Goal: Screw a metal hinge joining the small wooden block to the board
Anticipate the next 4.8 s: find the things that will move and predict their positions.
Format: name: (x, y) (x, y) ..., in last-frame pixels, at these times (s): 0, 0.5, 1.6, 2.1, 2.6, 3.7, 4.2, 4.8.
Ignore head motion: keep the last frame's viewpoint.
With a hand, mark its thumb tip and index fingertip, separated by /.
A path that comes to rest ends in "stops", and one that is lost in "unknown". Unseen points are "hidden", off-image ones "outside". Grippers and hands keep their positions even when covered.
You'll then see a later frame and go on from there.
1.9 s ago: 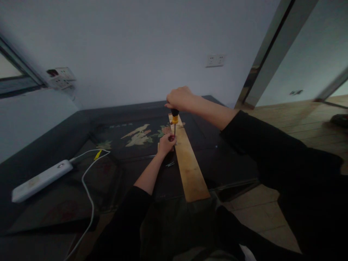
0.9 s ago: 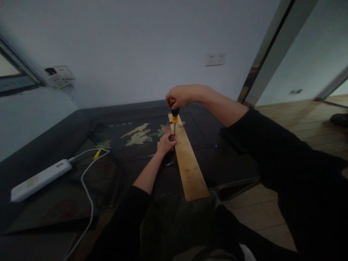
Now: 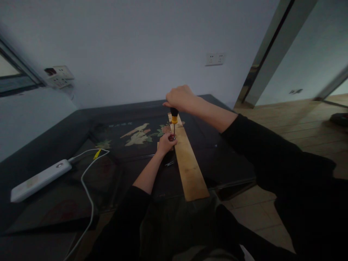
yellow and black screwdriver: (174, 118) (174, 119) (174, 118) (175, 116) (175, 115) (179, 113) (186, 109) (184, 111)
left hand: (176, 141)/(175, 137) (176, 141)/(175, 137) (174, 141)/(175, 137) (170, 131)/(172, 130) unknown
right hand: (164, 106)/(169, 102) (165, 107)/(169, 105) (166, 108)/(169, 104) (166, 106)/(170, 103) (166, 106)/(169, 103) (173, 102)/(176, 100) (181, 98)/(186, 97) (178, 100)/(183, 98)

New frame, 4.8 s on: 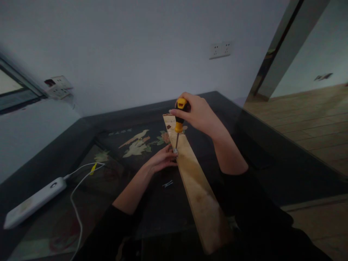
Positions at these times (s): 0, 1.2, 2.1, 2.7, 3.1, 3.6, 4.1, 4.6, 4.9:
yellow and black screwdriver: (179, 125) (171, 121) (175, 123) stops
long wooden board: (191, 174) (183, 161) stops
right hand: (169, 112)/(177, 108) (169, 117)/(164, 110) (166, 114)/(169, 109) (166, 113)/(173, 110) (174, 114)/(174, 110) (175, 110)/(175, 103) (169, 107)/(177, 108) (171, 105)/(176, 108) (175, 109)/(173, 106)

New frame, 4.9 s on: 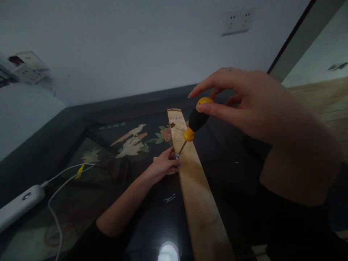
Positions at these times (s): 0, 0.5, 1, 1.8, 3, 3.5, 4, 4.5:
yellow and black screwdriver: (192, 129) (195, 127) (196, 127) (199, 129) (199, 128) (195, 128) (194, 128) (188, 131)
right hand: (195, 104)/(189, 99) (183, 96)/(192, 99) (189, 100)/(190, 107) (192, 99)/(198, 107) (207, 109)/(198, 105) (181, 108)/(185, 105) (180, 101)/(190, 101) (194, 115)/(182, 110)

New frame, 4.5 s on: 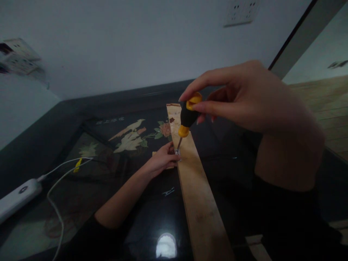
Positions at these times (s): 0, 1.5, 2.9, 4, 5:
right hand: (191, 109)/(180, 104) (188, 105)/(186, 105) (186, 101)/(187, 102) (180, 106)/(186, 100) (191, 102)/(185, 99)

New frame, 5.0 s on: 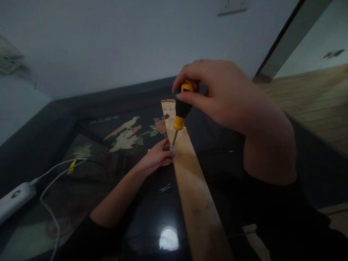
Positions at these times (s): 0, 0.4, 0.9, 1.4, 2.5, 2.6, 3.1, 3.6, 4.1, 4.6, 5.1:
right hand: (180, 96)/(174, 93) (169, 96)/(176, 89) (165, 92)/(182, 94) (183, 96)/(177, 96) (173, 91)/(179, 90) (178, 97)/(175, 91) (165, 91)/(179, 92) (176, 98)/(177, 96) (181, 100)/(172, 97) (179, 98)/(174, 97) (180, 97)/(176, 96)

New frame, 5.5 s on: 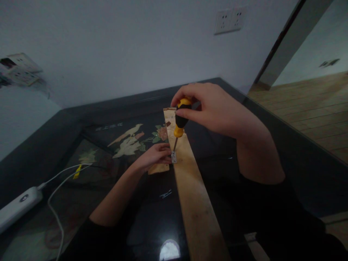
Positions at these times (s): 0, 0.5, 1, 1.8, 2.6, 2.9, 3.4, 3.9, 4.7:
yellow and black screwdriver: (179, 127) (179, 129) (179, 129) (178, 129) (180, 128) (181, 128) (181, 127) (181, 128) (188, 118)
right hand: (179, 112)/(170, 109) (169, 112)/(176, 110) (168, 113)/(173, 112) (170, 113)/(172, 109) (164, 107)/(178, 103) (178, 113)/(173, 108) (174, 109)/(177, 109) (170, 118)/(170, 111) (184, 110)/(175, 94)

